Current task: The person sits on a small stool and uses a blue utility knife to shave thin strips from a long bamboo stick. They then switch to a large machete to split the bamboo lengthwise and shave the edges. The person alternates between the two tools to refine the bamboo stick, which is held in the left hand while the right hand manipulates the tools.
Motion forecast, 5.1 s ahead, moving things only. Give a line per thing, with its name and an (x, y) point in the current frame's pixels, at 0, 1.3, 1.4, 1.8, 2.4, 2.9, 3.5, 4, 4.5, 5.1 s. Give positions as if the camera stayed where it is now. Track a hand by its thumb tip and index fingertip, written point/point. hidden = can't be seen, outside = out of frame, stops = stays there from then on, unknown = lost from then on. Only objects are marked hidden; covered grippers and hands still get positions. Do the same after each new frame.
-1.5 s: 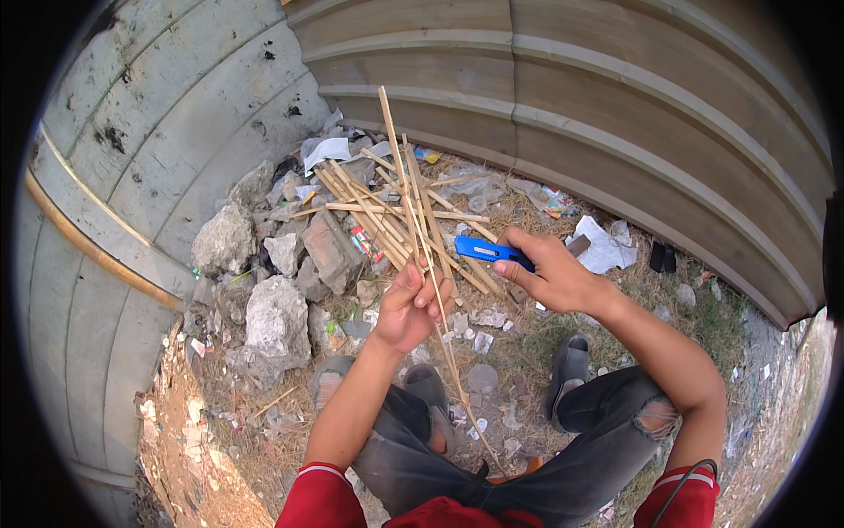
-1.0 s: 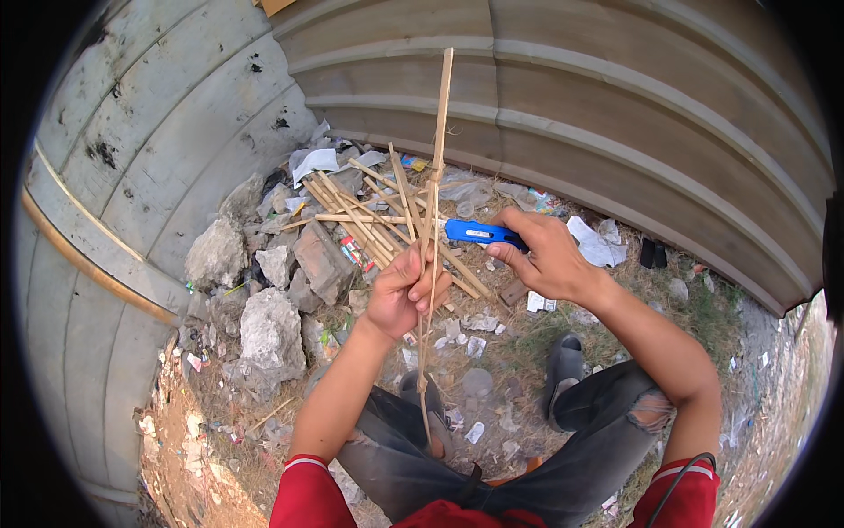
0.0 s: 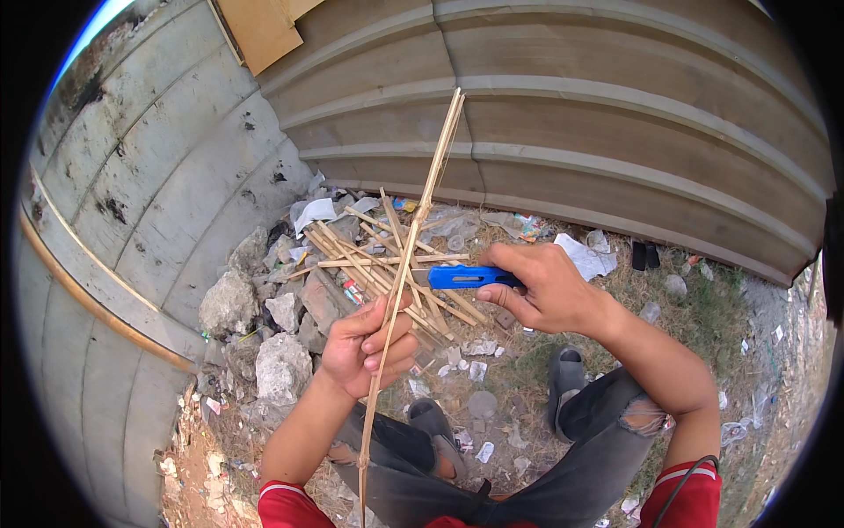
long thin bamboo stick: (394, 304) (409, 355) (405, 355) (400, 353) (208, 349) (217, 294) (399, 344) (470, 313) (464, 318) (437, 331)
blue utility knife: (470, 277) (454, 215) (438, 240) (446, 298) (450, 301) (437, 323) (489, 264) (512, 243) (493, 268) (447, 314)
thin bamboo sliver: hidden (426, 337) (419, 361) (428, 372) (307, 292) (251, 199) (440, 141) (591, 326) (558, 360) (465, 305)
left hand: (379, 296)/(393, 310) (405, 335)/(415, 343) (401, 335)/(413, 343) (395, 316)/(413, 320) (151, 237)/(163, 223) (137, 293)/(139, 281) (364, 392)/(359, 366) (447, 408)/(460, 393) (442, 362)/(461, 358) (434, 338)/(445, 350)
right hand: (484, 294)/(491, 270) (529, 223)/(547, 233) (496, 258)/(513, 269) (435, 321)/(439, 329) (432, 335)/(438, 322) (417, 353)/(422, 347) (470, 238)/(462, 253) (495, 228)/(486, 232) (476, 253)/(472, 261) (466, 307)/(486, 300)

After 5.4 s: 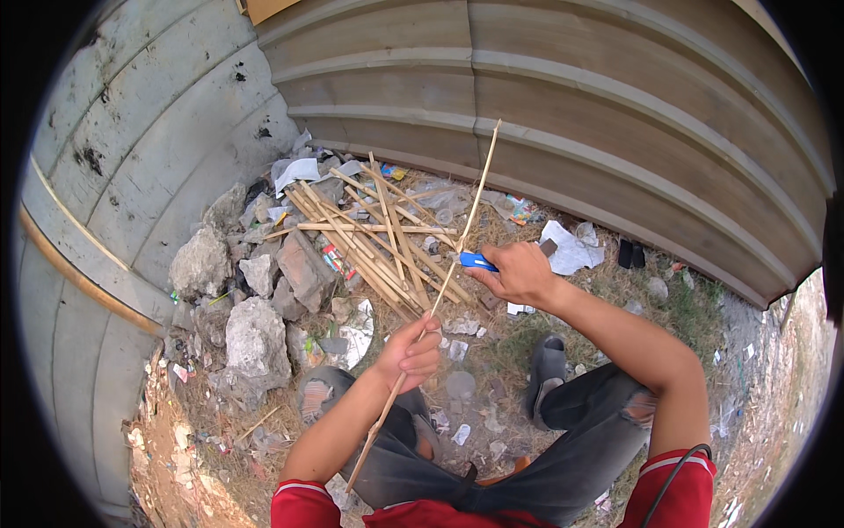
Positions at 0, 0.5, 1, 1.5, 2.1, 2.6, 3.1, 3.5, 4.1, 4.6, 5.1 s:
long thin bamboo stick: (433, 312) (448, 323) (457, 322) (478, 315) (324, 295) (329, 295) (342, 302) (344, 308) (338, 310) (338, 310) (324, 309)
blue utility knife: (481, 263) (486, 267) (539, 218) (540, 225) (596, 317) (620, 366) (616, 372) stops
flat brown wooden plank: (522, 271) (522, 271) (522, 271) (522, 271) (522, 271) (522, 271) (522, 271) (490, 267) (482, 355) stops
thin bamboo sliver: (415, 242) (395, 275) (546, 143) hidden hidden hidden hidden hidden hidden hidden hidden
tan bamboo slat: (431, 261) (431, 261) (431, 261) (431, 261) (431, 261) (431, 261) (431, 261) (431, 261) (425, 256) (434, 225) (434, 225)
long bamboo slat: (401, 234) (401, 234) (401, 234) (401, 234) (401, 234) (401, 234) (401, 234) (401, 234) (401, 234) (401, 222) (417, 214)
left hand: (426, 312)/(429, 327) (440, 325)/(449, 342) (446, 332)/(454, 352) (441, 353)/(460, 341) (297, 289)/(307, 299) (327, 285)/(330, 295) (327, 294)/(327, 308) (318, 303)/(316, 319) (311, 304)/(307, 324) (317, 304)/(308, 326) (305, 306)/(300, 324)
right hand: (472, 271)/(491, 265) (475, 274)/(478, 256) (516, 205)/(509, 216) (517, 218)/(518, 230) (526, 272)/(537, 287) (622, 353)/(637, 342) (516, 291)/(501, 273) (503, 301)/(491, 293) (477, 308)/(478, 297) (442, 323)/(440, 314) (468, 283)/(467, 275)

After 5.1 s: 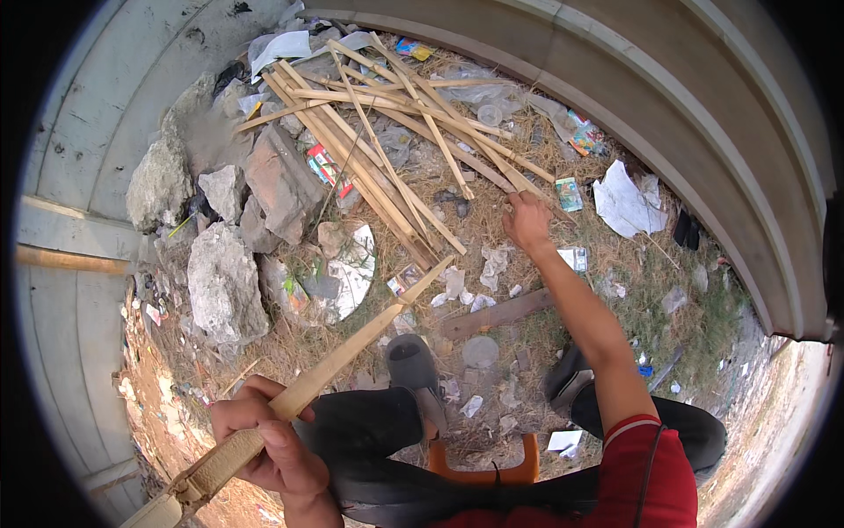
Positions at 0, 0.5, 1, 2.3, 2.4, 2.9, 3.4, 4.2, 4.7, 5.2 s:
long thin bamboo stick: (306, 389) (296, 384) (308, 420) (439, 236) (451, 202) (460, 216) (465, 176) (500, 172) (530, 193) (446, 210)
flat brown wooden plank: (501, 314) (502, 264) (498, 280) (532, 339) stops
large machete: (662, 372) (662, 372) hidden (640, 383) (648, 387) hidden hidden (520, 336) (540, 340) (700, 328)
left hand: (268, 426)/(266, 413) (244, 410)/(254, 405) (241, 438)/(258, 438) (477, 196)/(463, 219) (467, 173)/(478, 217) (416, 238)/(483, 252) (428, 194)/(488, 235) (468, 171)/(496, 219) (490, 187)/(506, 230) (399, 190)/(459, 237)
right hand: (506, 224)/(507, 211) (491, 273)/(478, 257) (523, 303)/(522, 286) (601, 408)/(618, 410) (608, 406)/(626, 408) (628, 392)/(640, 395) (666, 399)/(658, 400) (532, 407)/(526, 405) (545, 420)/(542, 427) (652, 417)/(625, 433)

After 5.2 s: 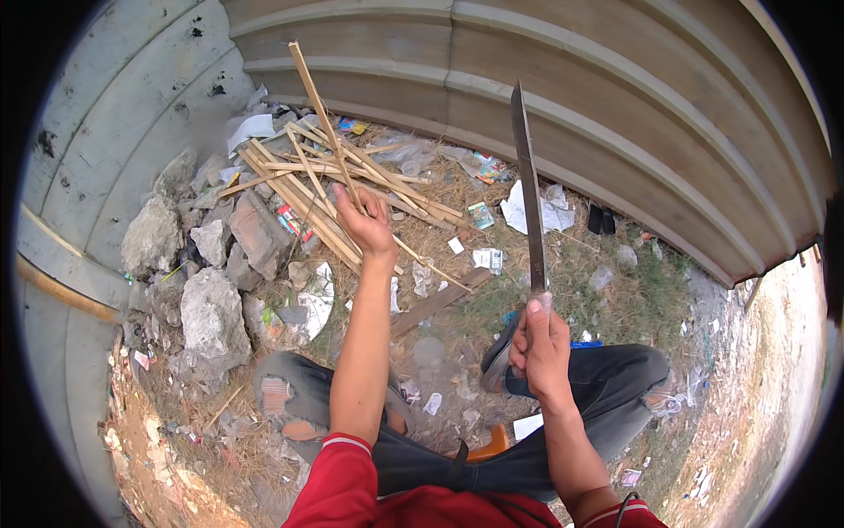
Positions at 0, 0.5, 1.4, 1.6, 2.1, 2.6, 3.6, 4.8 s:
long thin bamboo stick: (356, 198) (377, 205) (405, 209) (391, 209) (381, 225) (359, 238) (189, 331) hidden
large machete: (534, 224) (456, 295) (499, 272) (529, 251) (482, 271) (498, 288) (447, 277) (455, 321)
left hand: (332, 189)/(366, 213) (345, 202)/(381, 228) (370, 219)/(409, 234) (359, 219)/(402, 234) (360, 222)/(397, 240) (324, 235)/(367, 242) (153, 476)/(155, 452) (352, 283)/(358, 277)
right hand: (534, 304)/(522, 329) (473, 357)/(471, 380) (515, 341)/(508, 367) (509, 370)/(499, 382) (490, 373)/(490, 376) (506, 346)/(500, 370) (494, 356)/(487, 386) (463, 370)/(463, 382)

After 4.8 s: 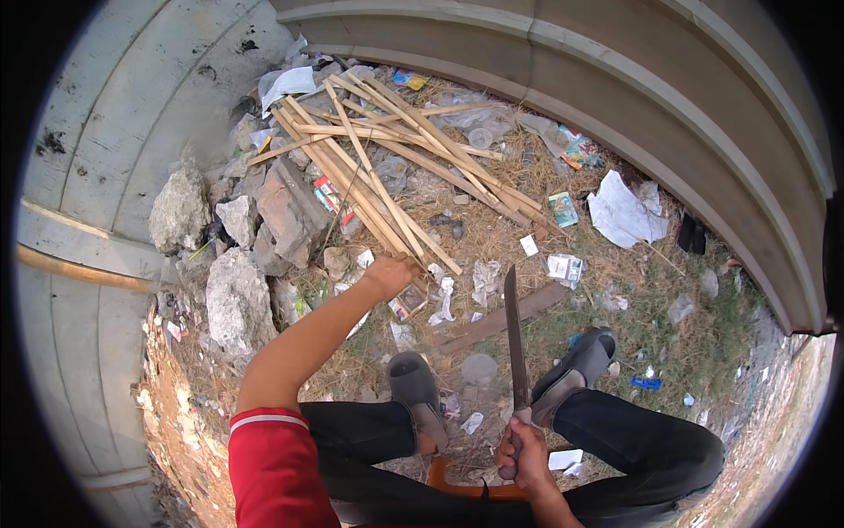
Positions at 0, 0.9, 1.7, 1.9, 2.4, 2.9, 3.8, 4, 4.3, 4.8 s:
large machete: (517, 359) (510, 362) (540, 371) (545, 380) (491, 400) (488, 383) (505, 362) (486, 349) (575, 268) (498, 349)
wide bamboo slat with a dark knotted end: (346, 198) (343, 182) (176, 522) hidden outside outside (134, 454) (153, 379) (182, 361) (176, 315)
left hand: (400, 280)/(408, 271) (318, 131)/(316, 120) unknown
right hand: (513, 421)/(510, 433) (502, 422)/(504, 430) (524, 439)/(523, 445) (532, 431)/(527, 440) (484, 414)/(486, 424) (483, 397)/(486, 405) (480, 429)/(481, 433) (475, 412)/(476, 416) (526, 382)/(525, 387) (496, 405)/(498, 411)

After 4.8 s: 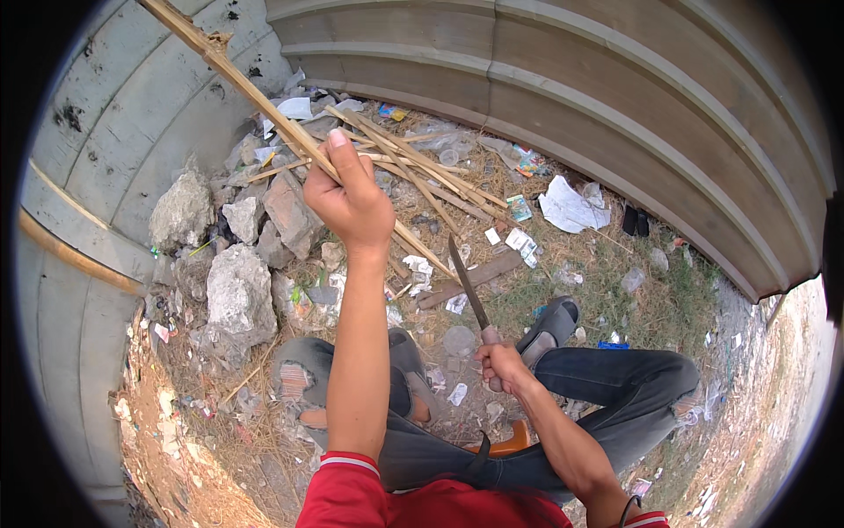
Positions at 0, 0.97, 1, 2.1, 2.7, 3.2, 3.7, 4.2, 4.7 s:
large machete: (475, 301) (664, 196) (624, 243) (553, 241) (511, 301) (554, 245) (478, 313) (479, 336) (472, 328)
wide bamboo slat with a dark knotted end: (314, 152) (396, 149) (407, 141) (366, 155) (364, 159) (339, 196) (373, 159) (362, 141) (337, 147)
left hand: (340, 133)/(361, 174) (429, 120)/(413, 165) (437, 118)/(420, 163) (401, 138)/(401, 178) (421, 144)/(415, 198) (295, 207)/(380, 209) (403, 176)/(421, 203) (395, 150)/(412, 178) (378, 144)/(397, 177)
right hand: (479, 352)/(481, 358) (522, 299)/(530, 315) (507, 321)/(511, 335) (517, 316)/(526, 326) (495, 343)/(490, 348) (496, 342)/(508, 353) (475, 367)/(478, 371) (463, 378)/(464, 383) (461, 374)/(461, 379)

